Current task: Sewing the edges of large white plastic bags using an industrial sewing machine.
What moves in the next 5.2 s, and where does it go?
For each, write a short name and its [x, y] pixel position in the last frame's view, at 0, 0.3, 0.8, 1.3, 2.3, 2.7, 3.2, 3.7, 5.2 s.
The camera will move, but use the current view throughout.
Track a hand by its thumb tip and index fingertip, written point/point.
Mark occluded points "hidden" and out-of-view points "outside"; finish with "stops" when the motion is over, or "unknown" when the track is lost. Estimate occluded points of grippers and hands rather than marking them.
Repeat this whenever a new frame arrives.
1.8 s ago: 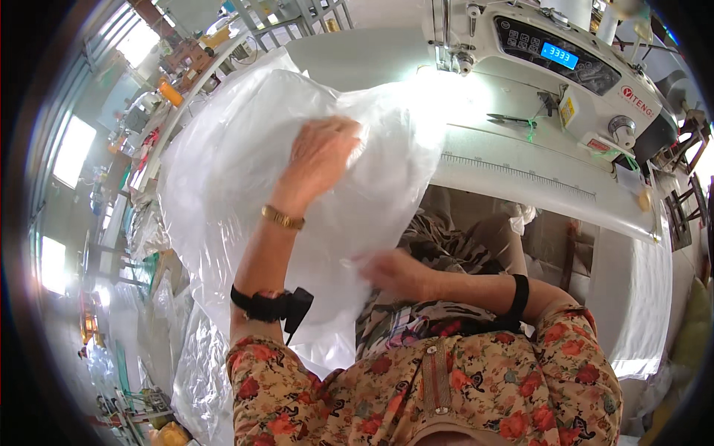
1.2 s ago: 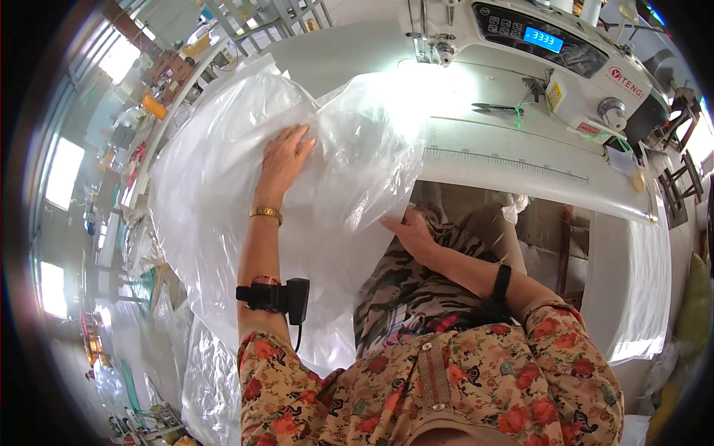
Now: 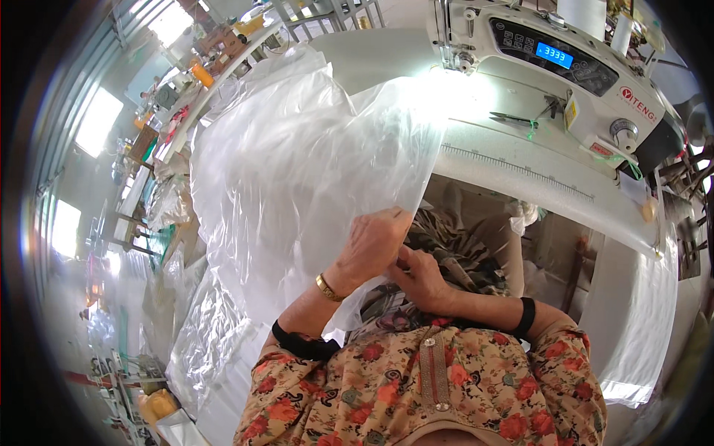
large translucent white plastic bag: [310, 190] [310, 191] [307, 200] [308, 197] [325, 145] [323, 142] [326, 152] [329, 157] [315, 173]
left hand: [404, 225]/[397, 227] [400, 230]/[394, 229] [394, 250]/[396, 233] [391, 251]/[395, 218] [428, 164]/[426, 163] [429, 127]/[424, 107] [356, 120]/[346, 104] [359, 119]/[347, 102] [388, 239]/[386, 238]
right hand: [387, 266]/[393, 262] [401, 266]/[399, 264] [451, 125]/[439, 121] [442, 118]/[439, 113] [443, 127]/[454, 117] [454, 123]/[455, 116] [441, 193]/[441, 179] [415, 191]/[407, 195] [368, 282]/[373, 282]

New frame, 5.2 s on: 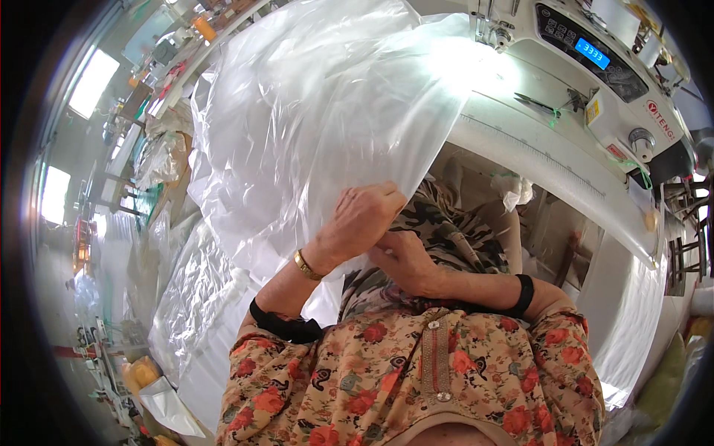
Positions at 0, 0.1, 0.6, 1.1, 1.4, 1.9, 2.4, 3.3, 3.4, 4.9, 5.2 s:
large translucent white plastic bag: [324, 128] [323, 130] [316, 149] [326, 147] [333, 123] [332, 98] [324, 98] [337, 107] [335, 108] [346, 114] [347, 115]
left hand: [397, 205]/[394, 204] [399, 208]/[396, 207] [389, 216]/[397, 204] [402, 229]/[410, 204] [414, 208]/[423, 195] [446, 125]/[442, 126] [446, 100]/[442, 81] [383, 86]/[379, 68] stops
right hand: [370, 249]/[374, 250] [371, 251]/[375, 251] [458, 129]/[461, 120] [463, 91]/[475, 82] [464, 93]/[477, 85] [468, 93]/[476, 88] [472, 95]/[474, 84] [347, 209]/[341, 211] [352, 199]/[347, 201] [413, 252]/[413, 240] [447, 192]/[429, 195]

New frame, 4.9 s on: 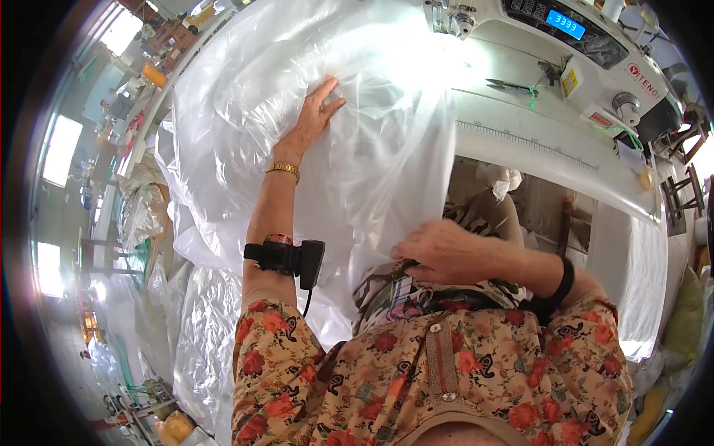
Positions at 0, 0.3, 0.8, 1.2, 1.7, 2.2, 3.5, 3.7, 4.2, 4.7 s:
large translucent white plastic bag: [312, 139] [313, 140] [314, 155] [316, 160] [317, 161] [315, 164] [297, 166] [295, 168] [302, 199] [305, 196]
left hand: [345, 100]/[336, 81] [343, 96]/[337, 80] [416, 222]/[409, 203] [417, 232]/[407, 214] [414, 240]/[407, 238] [409, 239]/[403, 237] [390, 252]/[386, 250] [386, 259]/[388, 252] [405, 269]/[410, 250] [389, 275]/[391, 239]
right hand: [413, 268]/[411, 255] [435, 199]/[416, 203] [401, 247]/[400, 256] [419, 253]/[423, 252] [411, 252]/[405, 246] [442, 174]/[417, 171] [379, 210]/[374, 203] [364, 261]/[353, 255] [450, 89]/[436, 87] [431, 84]/[428, 81]

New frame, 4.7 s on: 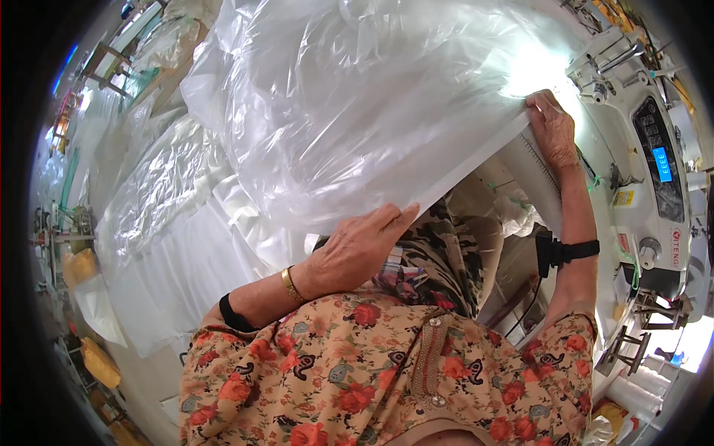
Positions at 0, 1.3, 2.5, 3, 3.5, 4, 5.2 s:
large translucent white plastic bag: [357, 111] [398, 22] [407, 36] [405, 34] [397, 39] [401, 46] [399, 69]
left hand: [389, 239]/[417, 208] [508, 124]/[501, 120] [427, 51]/[430, 36] [425, 51]/[430, 38] [426, 52]/[429, 36] [430, 50]/[432, 36] [450, 167]/[449, 152]
right hand: [531, 108]/[530, 104] [523, 120]/[536, 104] [354, 148]/[357, 138] [457, 95]/[472, 92] [414, 149]/[417, 145] [385, 216]/[387, 212] [461, 224]/[451, 211]

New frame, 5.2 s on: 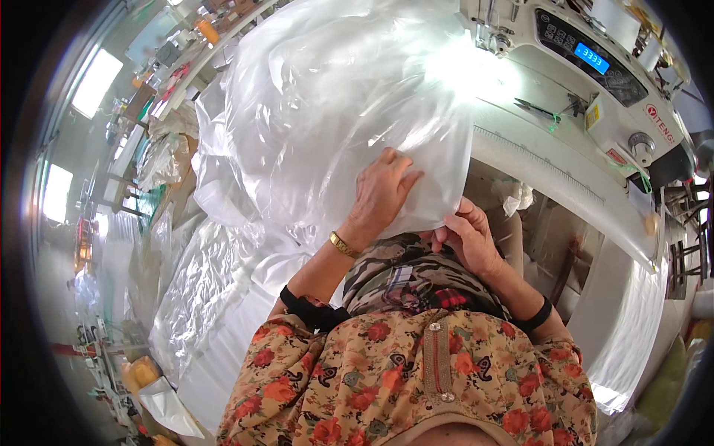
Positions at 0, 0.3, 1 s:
left hand: [416, 177]/[409, 166] [406, 179]/[405, 173] [401, 181]/[400, 176]

